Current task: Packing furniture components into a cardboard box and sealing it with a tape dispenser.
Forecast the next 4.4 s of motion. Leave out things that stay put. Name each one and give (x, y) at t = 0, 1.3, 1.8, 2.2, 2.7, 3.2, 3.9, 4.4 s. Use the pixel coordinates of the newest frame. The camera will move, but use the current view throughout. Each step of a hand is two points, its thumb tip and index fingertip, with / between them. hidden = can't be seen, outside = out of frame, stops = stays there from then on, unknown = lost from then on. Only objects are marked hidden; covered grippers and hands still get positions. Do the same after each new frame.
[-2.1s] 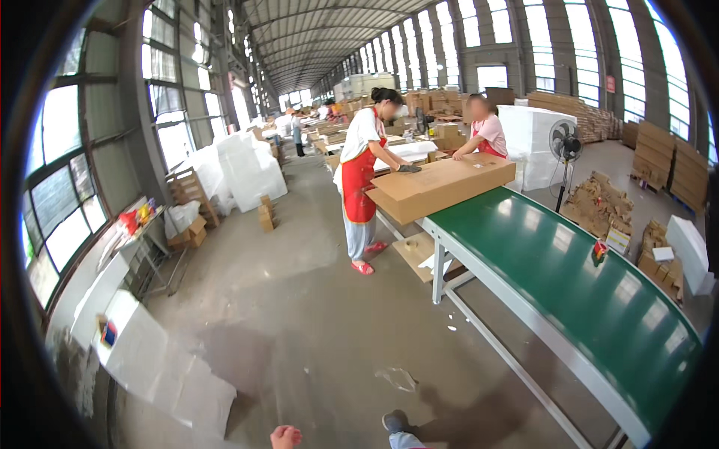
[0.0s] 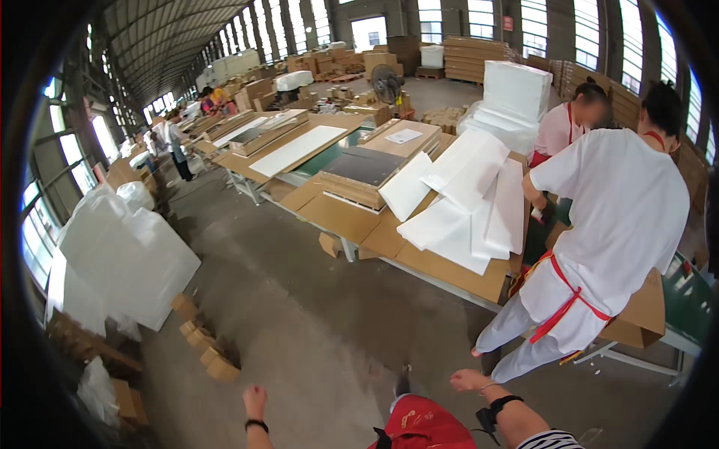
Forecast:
stack of short white foam strips: (407, 186) (402, 177) (420, 161) (436, 165) (435, 165) (374, 137) (264, 142) (234, 130)
stack of long white foam strips: (465, 166) (465, 166) (469, 172) (475, 177) (469, 157) (402, 95) (288, 125) (256, 127)
left hand: (251, 406)/(251, 408) (392, 216)/(388, 214) (404, 196)/(398, 194) (423, 187)/(417, 186) (421, 186)/(413, 182) (350, 152)/(345, 144) (250, 160)/(247, 156) (225, 149)/(222, 147)
right hand: (439, 383)/(440, 380) (431, 232)/(431, 232) (474, 213)/(488, 211) (485, 204)/(494, 214) (457, 188)/(462, 190) (392, 138)/(404, 135) (276, 153)/(288, 149) (266, 167)/(273, 164)

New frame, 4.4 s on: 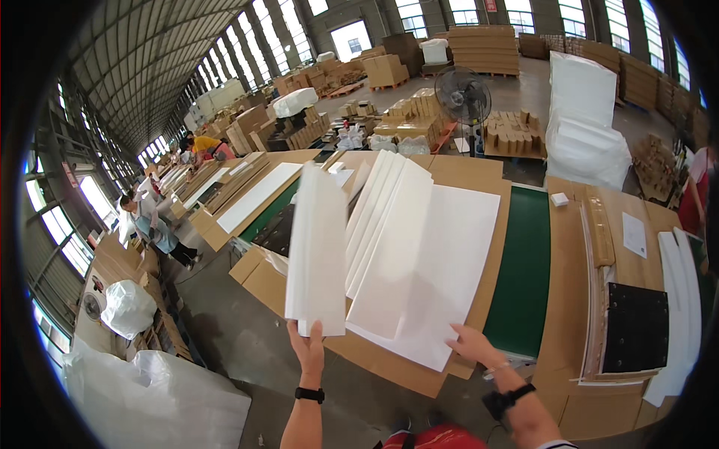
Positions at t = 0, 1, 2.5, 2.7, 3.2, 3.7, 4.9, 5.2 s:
stack of short white foam strips: (317, 249) (488, 273) stops
stack of long white foam strips: (388, 239) (381, 229) (391, 223) stops
long white foam strip: hidden hidden (590, 232) (583, 242) (566, 278) (603, 253) (564, 250) (542, 251)
long white foam strip: hidden hidden (544, 242) (535, 267) (548, 253) (572, 271) stops
short white foam strip: hidden hidden (667, 361) (667, 361) (667, 361) (662, 361) (643, 354) (604, 415)
left hand: (319, 321)/(302, 309) (366, 305)/(352, 297) (539, 315)/(524, 303) (538, 314)/(527, 308) (522, 332)/(511, 323) (558, 380)/(553, 372) (516, 393)/(507, 385) (500, 392)/(490, 389)
right hand: (449, 341)/(452, 323) outside outside outside outside (636, 416)/(639, 410) unknown

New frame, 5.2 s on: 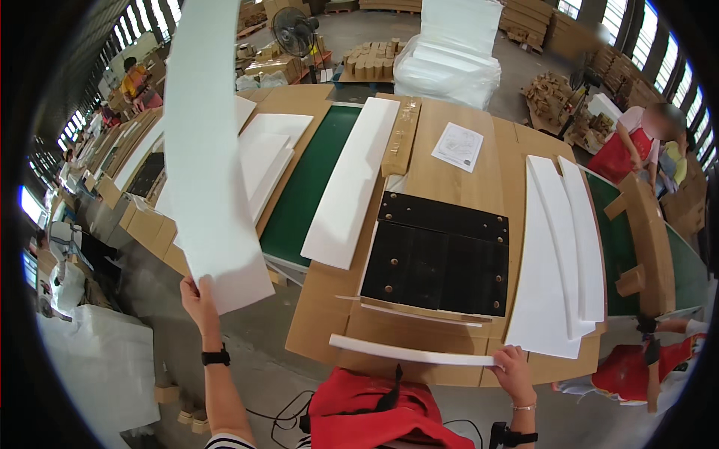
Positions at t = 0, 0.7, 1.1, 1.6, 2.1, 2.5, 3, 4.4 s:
long white foam strip: (208, 152) (445, 161) (592, 212) (569, 220) (568, 214) (553, 266) stops
short white foam strip: (411, 352) (465, 317) (463, 317) (502, 315) (478, 317) (446, 375) (426, 444) (426, 444)
left hand: (202, 278)/(199, 275) (349, 281)/(343, 262) (514, 281)/(502, 270) (509, 289)/(503, 266) (501, 318)/(501, 298) (513, 331)/(516, 309) outside outside
right hand: (491, 366)/(495, 358) (485, 334)/(504, 318) (469, 335)/(489, 315) (472, 331)/(499, 314) (469, 331)/(486, 309) (463, 314)/(465, 298) (466, 293)/(462, 279) (224, 417)/(224, 406)

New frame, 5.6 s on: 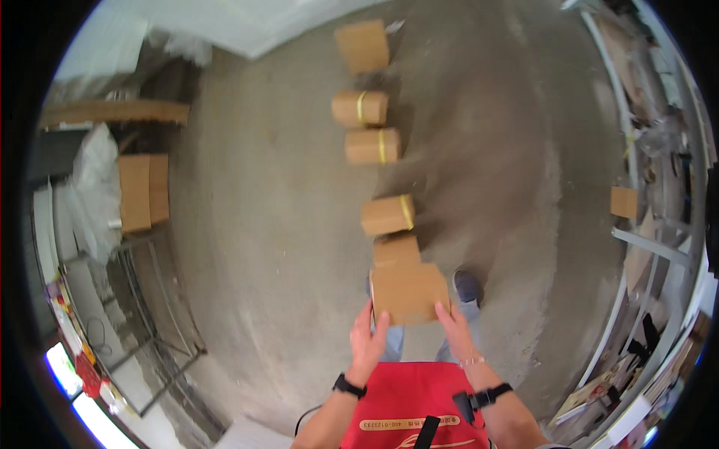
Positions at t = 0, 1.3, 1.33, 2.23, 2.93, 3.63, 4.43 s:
long white foam strip: hidden hidden hidden hidden hidden (675, 358) (670, 383)
stack of cardboard corner protectors: (409, 293) (625, 439) (629, 436) (680, 339) stops
right hand: (438, 305)/(439, 293) outside/(612, 437) (613, 447)/(617, 435) (574, 441)/(567, 440) (624, 422)/(635, 417) stops

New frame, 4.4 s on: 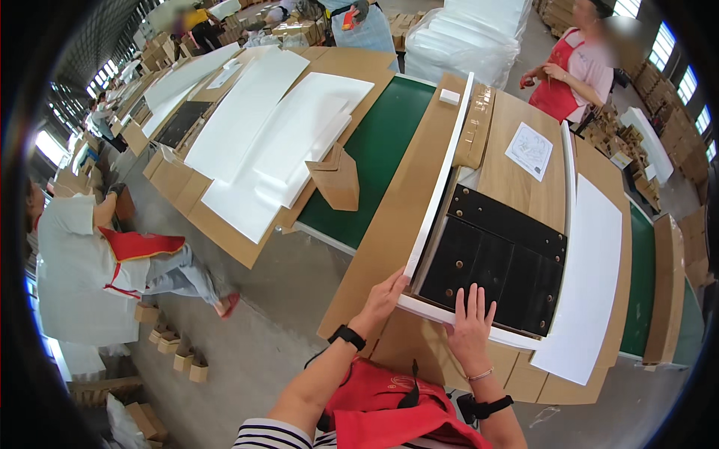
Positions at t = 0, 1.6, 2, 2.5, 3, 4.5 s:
cardboard corner protector: hidden hidden hidden (392, 232) (387, 311) (401, 310)
left hand: (405, 280)/(406, 270) (352, 212)/(353, 191) (355, 207)/(351, 198) (355, 239)/(355, 234) (362, 316)/(367, 310) (388, 288)/(390, 259)
right hand: (448, 324)/(464, 291) (425, 316)/(419, 278) (427, 315)/(420, 276) (426, 314)/(419, 275) (427, 312)/(418, 277) (427, 321)/(427, 298)

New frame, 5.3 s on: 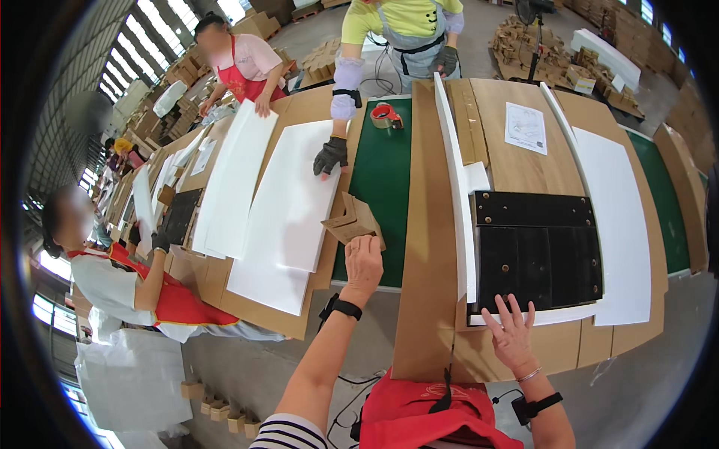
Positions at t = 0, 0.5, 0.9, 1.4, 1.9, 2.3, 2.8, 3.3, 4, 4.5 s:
long white foam strip: (457, 185) (457, 185) (457, 185) (457, 185) (457, 185) (457, 185) (457, 185) (456, 186) (467, 177) (494, 168)
cardboard corner protector: (463, 323) (463, 323) (463, 323) (463, 323) (463, 323) (441, 368) (455, 309) (467, 317) hidden hidden
cardboard corner protector: hidden hidden (624, 308) (604, 308) (590, 314) (592, 309) (588, 310) (592, 309) hidden hidden
left hand: (378, 249)/(377, 238) (403, 246)/(397, 246) (609, 328)/(614, 319) (605, 307)/(606, 299) (448, 386)/(430, 382) (410, 375)/(405, 372) (447, 297)/(441, 299) (459, 290)/(458, 292) (478, 286)/(461, 277) (616, 278)/(600, 255)
right hand: (503, 328)/(486, 311) (531, 321)/(527, 298) (582, 315)/(610, 293) (603, 299)/(596, 293) (597, 290)/(592, 286) (601, 289)/(593, 289) (600, 288)/(595, 287) (602, 288)/(601, 280) (593, 285)/(587, 282) (571, 291)/(571, 276)

